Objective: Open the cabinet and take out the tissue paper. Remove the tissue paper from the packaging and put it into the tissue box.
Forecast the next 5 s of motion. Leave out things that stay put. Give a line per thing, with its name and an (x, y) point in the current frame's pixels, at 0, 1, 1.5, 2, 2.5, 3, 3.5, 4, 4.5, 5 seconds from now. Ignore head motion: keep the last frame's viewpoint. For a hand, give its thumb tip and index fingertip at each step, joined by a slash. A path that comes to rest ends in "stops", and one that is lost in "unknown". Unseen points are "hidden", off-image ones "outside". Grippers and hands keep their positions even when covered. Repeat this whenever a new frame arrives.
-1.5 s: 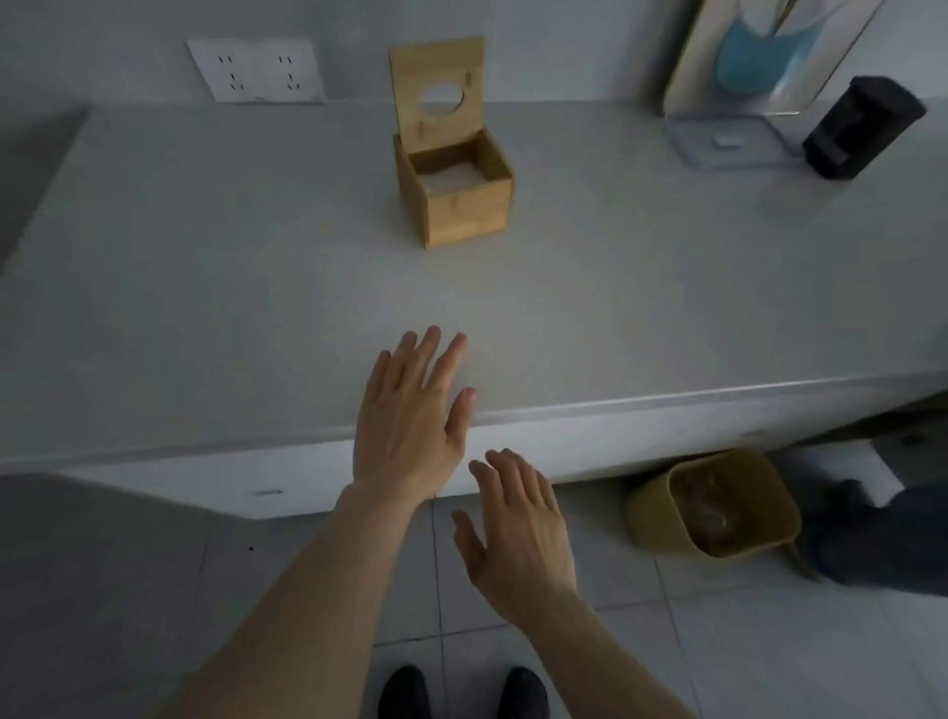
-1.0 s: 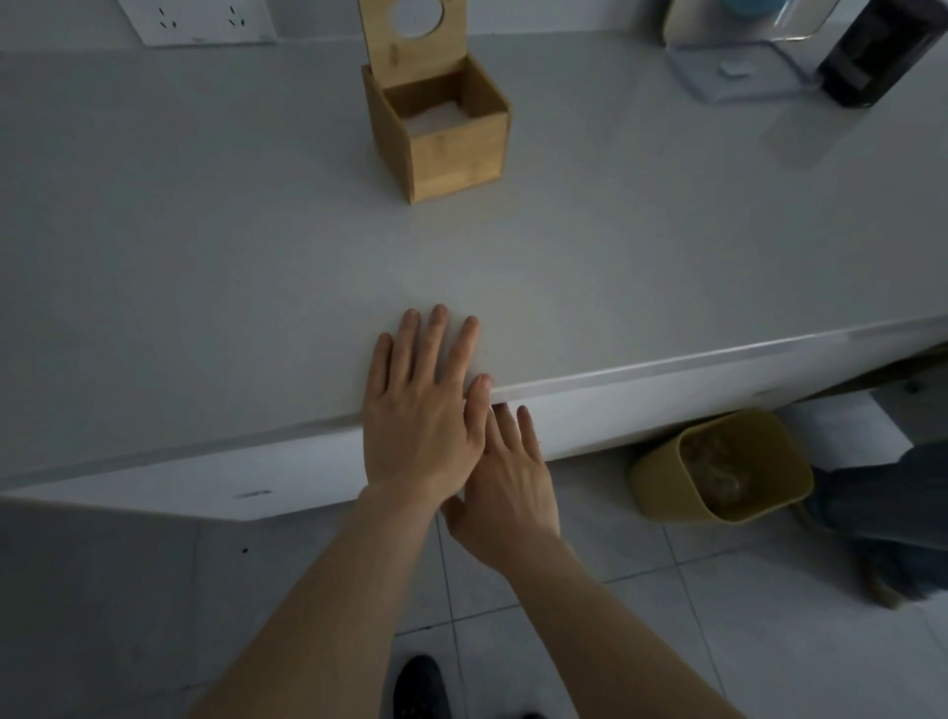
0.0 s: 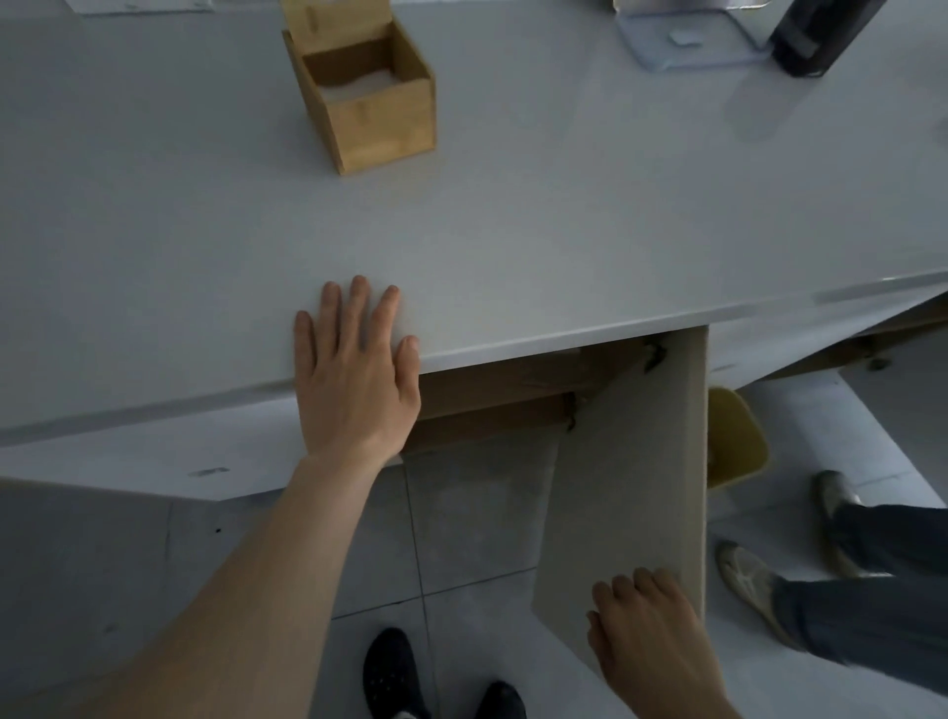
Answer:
white cabinet door: (630, 497) (700, 435) (700, 435) (700, 435) (700, 435) (700, 435) (700, 435) (700, 435) (678, 495) (561, 436)
stack of white tissue paper: hidden (558, 335) (558, 335) (553, 350) (539, 378) (533, 404) (453, 347) (551, 357) (591, 362) (505, 330)
clear plastic zip bag: hidden (564, 365) (555, 361) (551, 370) (538, 397) (534, 451) (459, 425) (580, 438) (623, 435) (536, 408)
left hand: (402, 336)/(383, 291) (517, 421)/(509, 396) (530, 369)/(527, 346) (526, 381)/(541, 359) (513, 400)/(518, 372) (520, 411)/(497, 396) (431, 393)/(401, 332) (526, 402)/(487, 327) (554, 408)/(527, 333) (473, 384)/(431, 309)
right hand: (614, 649)/(628, 644) (571, 434)/(577, 406) (574, 376)/(580, 365) (564, 371)/(576, 362) (557, 398)/(562, 380) (561, 439)/(559, 406) (499, 399)/(495, 350) (739, 433)/(767, 401) (757, 541)/(827, 560) (550, 469)/(540, 478)

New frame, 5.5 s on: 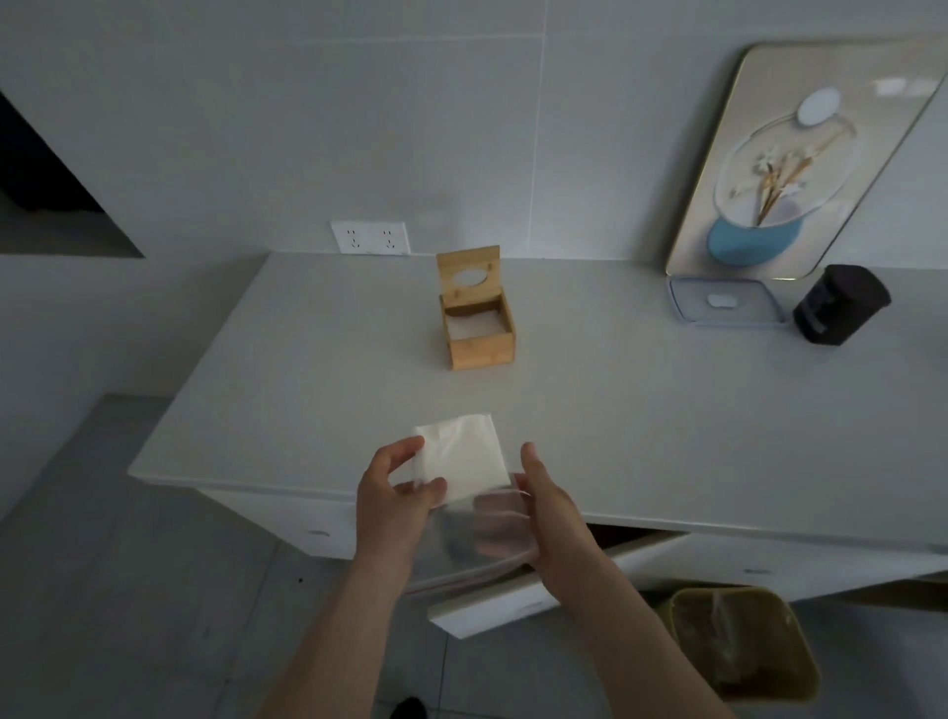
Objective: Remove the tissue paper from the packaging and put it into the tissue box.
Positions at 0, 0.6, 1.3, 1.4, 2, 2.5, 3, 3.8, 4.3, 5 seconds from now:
stack of white tissue paper: (462, 457) (381, 352) (404, 310) (414, 303) (438, 316) (451, 311) (454, 315) (450, 309) (433, 301) (383, 235)
clear plastic zip bag: (468, 508) (406, 402) (426, 326) (432, 319) (450, 323) (459, 324) (462, 326) (456, 327) (450, 322) (420, 263)
left hand: (445, 483)/(423, 439) (378, 374)/(355, 355) (431, 296)/(415, 286) (441, 288)/(426, 283) (461, 294)/(453, 288) (448, 288)/(459, 286) (448, 291)/(455, 295) (414, 291)/(409, 300) (405, 310)/(405, 295) (448, 240)/(433, 232)
right hand: (523, 447)/(487, 486) (416, 398)/(424, 373) (419, 290)/(434, 286) (428, 287)/(428, 273) (447, 286)/(461, 282) (453, 281)/(446, 281) (460, 297)/(469, 288) (487, 294)/(485, 289) (496, 296)/(482, 286) (449, 279)/(445, 258)

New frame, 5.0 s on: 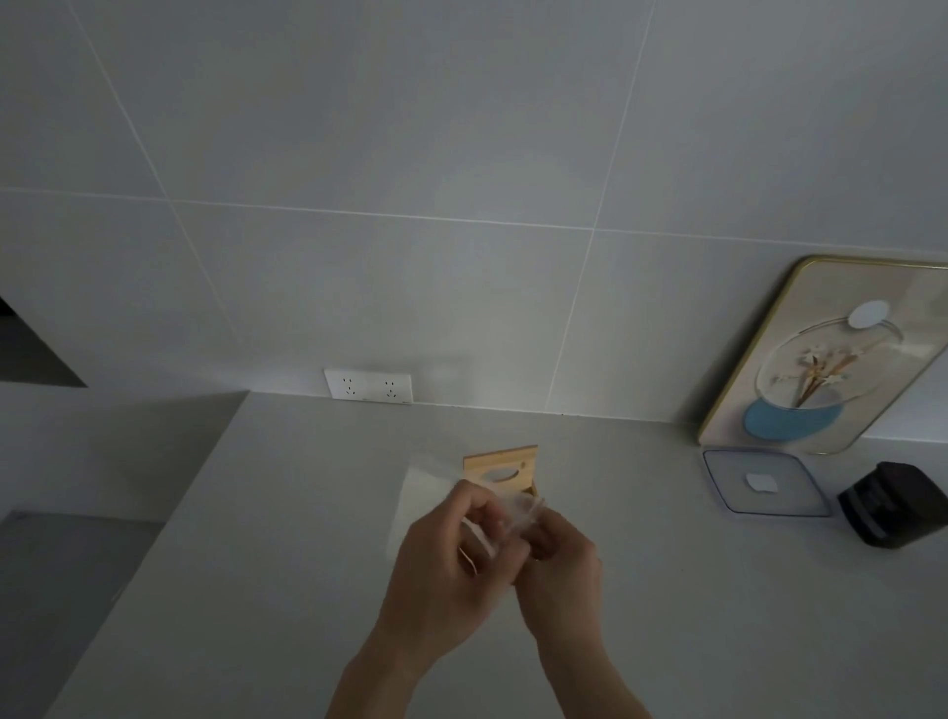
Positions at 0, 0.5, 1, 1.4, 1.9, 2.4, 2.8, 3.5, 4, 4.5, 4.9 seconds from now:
stack of white tissue paper: (425, 511) (482, 546) (453, 524) (463, 522) (506, 528) (533, 551) (522, 538) (523, 543) (508, 533) (514, 524) (512, 523)
clear plastic zip bag: (459, 511) (499, 542) (484, 534) (488, 530) (442, 523) (366, 579) stops
left hand: (519, 539)/(500, 526) (421, 514)/(438, 529) (424, 501)/(440, 483) (438, 496)/(450, 485) (383, 515)/(396, 507) (329, 597)/(309, 584) (436, 530)/(432, 515) (478, 508)/(462, 499) (514, 568)/(502, 536) (498, 555)/(504, 541) (503, 568)/(505, 547)
right hand: (502, 548)/(496, 519) (522, 539)/(527, 480) (528, 533)/(512, 538) (496, 532)/(488, 526) (531, 529)/(526, 528) (554, 546)/(550, 539) (548, 530)/(537, 526) (550, 533)/(540, 533) (538, 536)/(543, 512) (531, 539)/(538, 511) (517, 545)/(527, 515)

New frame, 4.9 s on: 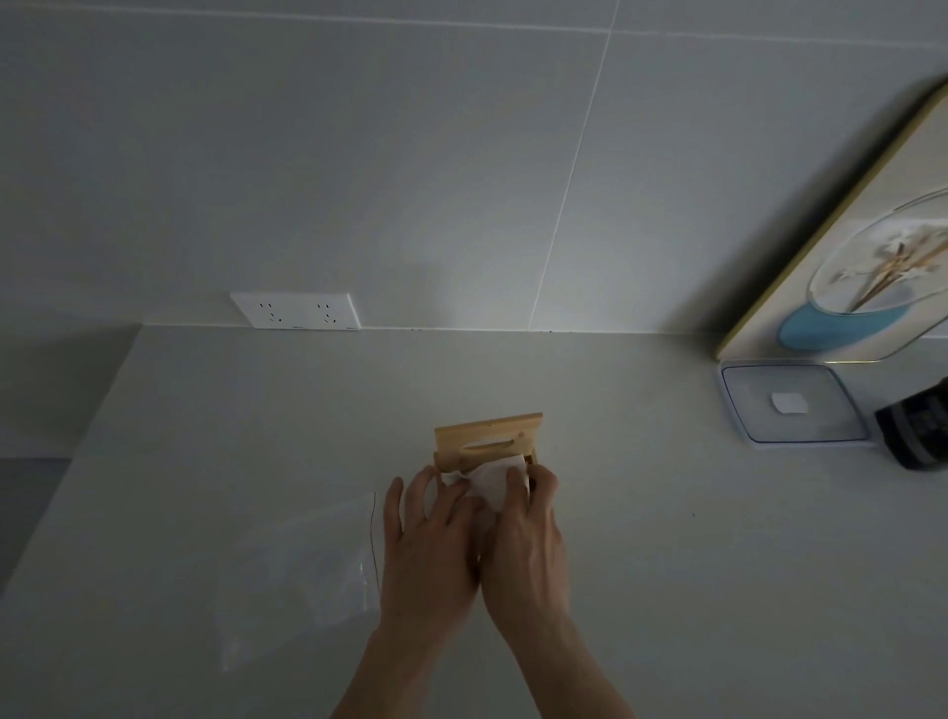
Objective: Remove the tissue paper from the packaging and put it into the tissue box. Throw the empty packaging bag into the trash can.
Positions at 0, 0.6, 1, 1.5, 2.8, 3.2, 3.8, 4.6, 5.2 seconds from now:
stack of white tissue paper: (489, 486) (491, 489) (496, 495) (492, 483) (494, 511) stops
clear plastic zip bag: (298, 580) (298, 580) (298, 580) (298, 580) (298, 580) (298, 580) (327, 581) (280, 478) (308, 586)
left hand: (478, 543)/(481, 516) (482, 554)/(490, 519) (464, 554)/(478, 537) (479, 522)/(473, 490) (376, 518)/(380, 498) (293, 552)/(290, 500) (290, 565)/(284, 574) (251, 496)/(258, 529) (283, 593)/(226, 600)
right hand: (495, 518)/(507, 478) (502, 533)/(499, 519) (485, 544)/(495, 553) (492, 535)/(497, 500) (443, 601)/(432, 597) (336, 666)/(335, 682) (356, 594)/(350, 593) (357, 471)/(354, 489) (380, 603)/(375, 580)

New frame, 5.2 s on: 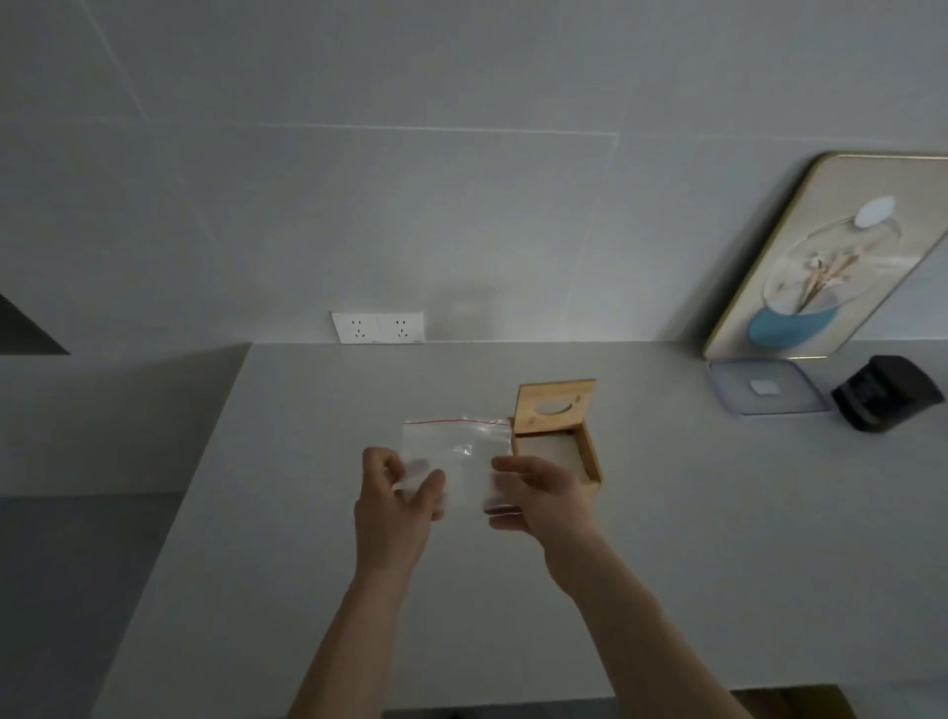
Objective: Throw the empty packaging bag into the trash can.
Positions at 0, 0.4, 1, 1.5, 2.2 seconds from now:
clear plastic zip bag: (456, 464) (557, 542) outside outside outside
left hand: (439, 471)/(404, 473) (508, 542)/(514, 536) outside/(741, 716) outside outside
right hand: (500, 480)/(494, 468) (584, 550)/(578, 535) outside outside outside

